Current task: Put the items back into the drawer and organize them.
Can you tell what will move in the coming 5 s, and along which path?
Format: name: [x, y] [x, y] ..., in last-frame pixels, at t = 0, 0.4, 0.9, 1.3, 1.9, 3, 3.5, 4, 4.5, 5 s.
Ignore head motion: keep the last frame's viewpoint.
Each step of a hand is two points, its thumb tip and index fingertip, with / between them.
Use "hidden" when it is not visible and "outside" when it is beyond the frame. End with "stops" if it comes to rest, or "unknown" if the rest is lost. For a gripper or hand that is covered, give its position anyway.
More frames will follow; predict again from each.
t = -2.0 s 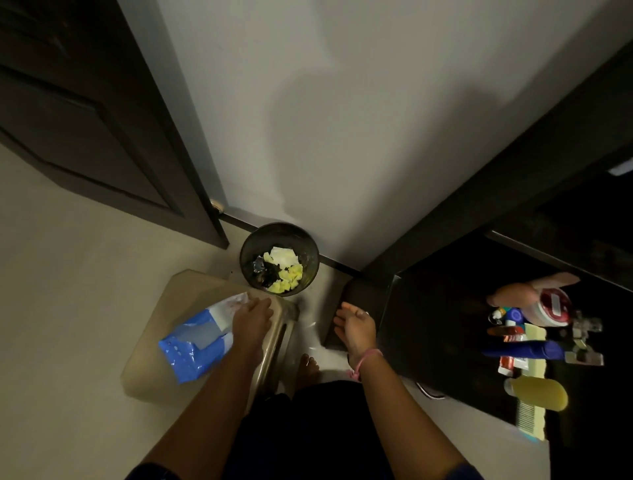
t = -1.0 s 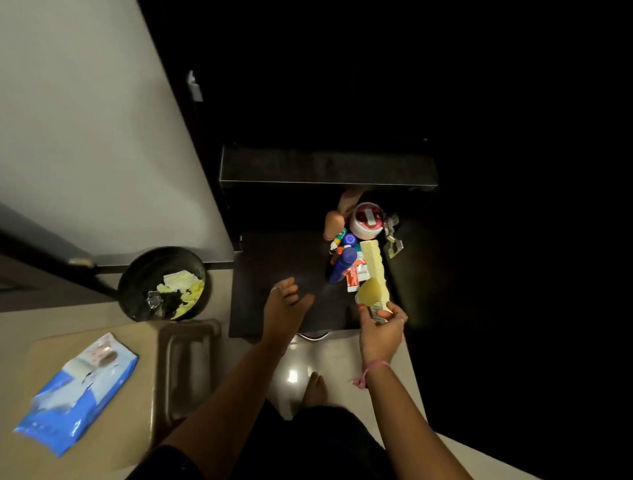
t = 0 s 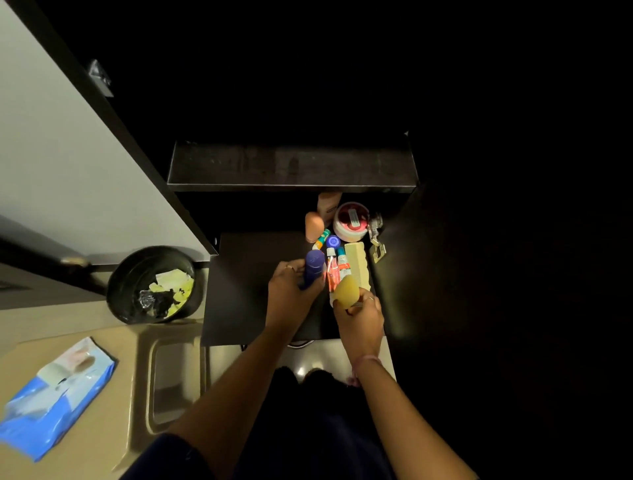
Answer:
blue Nivea lotion bottle: [313, 266] [224, 171] [199, 112] [196, 107] [198, 118] stops
yellow tube with white cap: [346, 292] [296, 185] [268, 115] [253, 119] stops
peach rounded tube: [314, 227] [314, 227] [314, 227] [314, 227] [314, 227] [316, 225] [300, 232] [308, 132] [303, 115] [305, 123]
orange lip balm stick: [316, 260] [316, 260] [316, 260] [316, 260] [316, 260] [320, 257] [334, 239] [369, 149] [358, 136] [348, 132]
left hand: [321, 279]/[312, 265] [233, 187]/[205, 151] [202, 115]/[176, 86] [197, 114]/[171, 87] [253, 235]/[233, 205] [322, 223]/[318, 232] [310, 240]/[293, 202] [329, 149]/[288, 81] [316, 131]/[310, 126] [311, 134]/[299, 103]
right hand: [338, 298]/[354, 286] [282, 208]/[298, 188] [261, 136]/[273, 127] [245, 143]/[265, 127] [332, 251]/[338, 236] [315, 261]/[313, 260] [335, 236]/[332, 243] [357, 163]/[363, 140] [360, 143]/[364, 119] [346, 143]/[354, 122]

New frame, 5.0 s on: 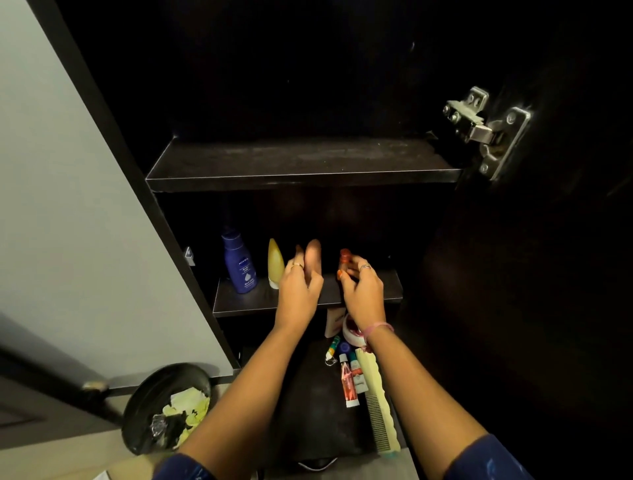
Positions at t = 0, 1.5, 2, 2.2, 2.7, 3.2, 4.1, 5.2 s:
pink Vaseline lotion bottle: [335, 321] [333, 320] [332, 322] [323, 331] [290, 365] [228, 283] hidden outside
left hand: [318, 269]/[307, 248] [340, 321]/[329, 336] [328, 320]/[326, 323] [316, 332]/[316, 325] [284, 357]/[283, 337] [217, 296]/[203, 250] unknown
right hand: [344, 271]/[348, 256] [366, 353]/[360, 352] [359, 341]/[358, 338] [336, 346]/[346, 333] [298, 374]/[302, 355] [231, 285]/[246, 262] unknown

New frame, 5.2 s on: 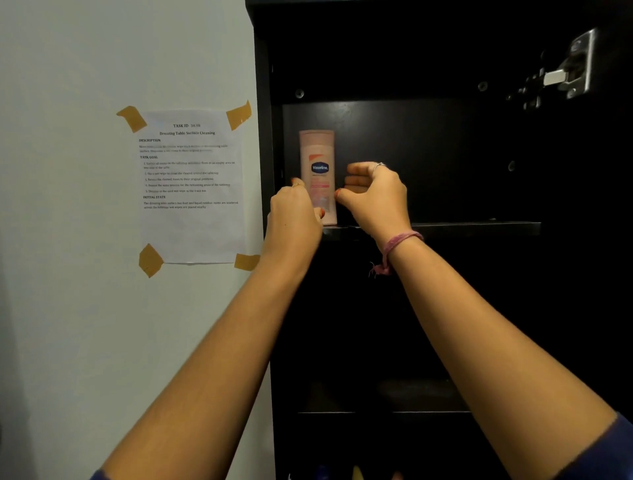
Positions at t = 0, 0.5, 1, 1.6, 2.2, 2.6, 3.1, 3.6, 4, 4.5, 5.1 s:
pink cream jar with white rim: outside outside outside outside outside outside outside outside [388, 300] [397, 197] [387, 200]
red and white ointment tube: outside outside outside outside outside outside outside outside [465, 292] [442, 206] [442, 218]
left hand: [326, 208]/[301, 177] [407, 453]/[392, 406] outside outside outside outside outside outside/[349, 468] [424, 335]/[365, 257] [417, 191]/[377, 165] [405, 209]/[356, 163]
right hand: [336, 188]/[347, 166] [425, 417]/[431, 392] outside outside outside outside outside outside [494, 306]/[478, 287] [469, 201]/[453, 197] [465, 199]/[457, 186]

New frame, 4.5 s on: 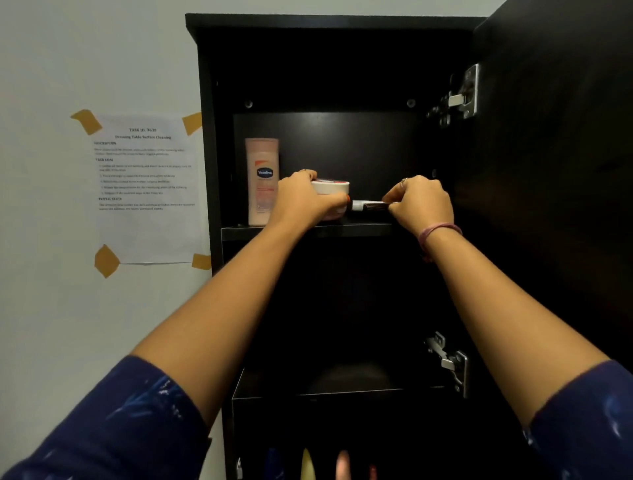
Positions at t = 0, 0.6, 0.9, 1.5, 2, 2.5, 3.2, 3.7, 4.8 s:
pink cream jar with white rim: [330, 198] [322, 201] [313, 201] stops
left hand: [346, 193]/[316, 170] [338, 209]/[296, 167] [344, 240]/[322, 205] outside/[349, 464] outside outside outside outside outside
right hand: [396, 202]/[384, 199] [393, 201]/[388, 189] [403, 211]/[402, 193] [425, 477]/[427, 456] outside outside outside outside outside

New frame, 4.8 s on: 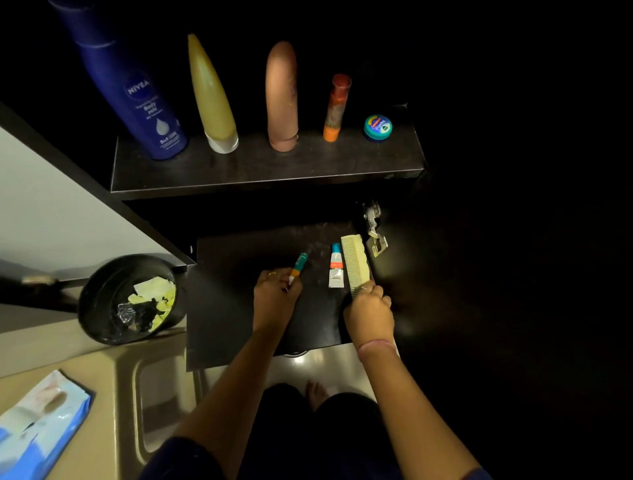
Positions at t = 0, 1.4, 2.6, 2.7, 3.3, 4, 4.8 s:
cream and blue combs: [358, 273] hidden outside stops

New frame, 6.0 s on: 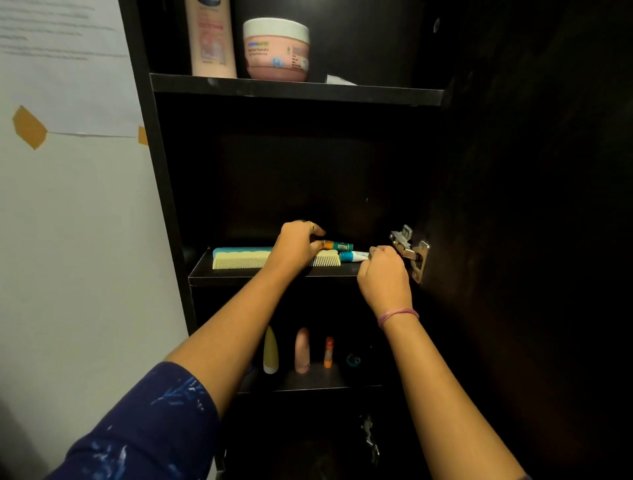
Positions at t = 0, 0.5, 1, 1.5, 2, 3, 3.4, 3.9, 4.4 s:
dark mirrored cabinet door: [534, 247] [534, 247] [534, 247] [534, 247] [598, 435] [291, 404] [250, 281] [274, 237] [290, 222]
left hand: [322, 239]/[322, 227] [300, 238]/[301, 230] [237, 287]/[243, 276] [106, 445]/[123, 424] outside outside [104, 423]/[121, 355] [135, 354]/[138, 301] [163, 320]/[158, 274]
right hand: [372, 258]/[372, 246] [372, 258]/[369, 243] [356, 298]/[362, 274] outside outside outside [140, 460]/[167, 421] [142, 426]/[156, 375] [162, 382]/[179, 342]

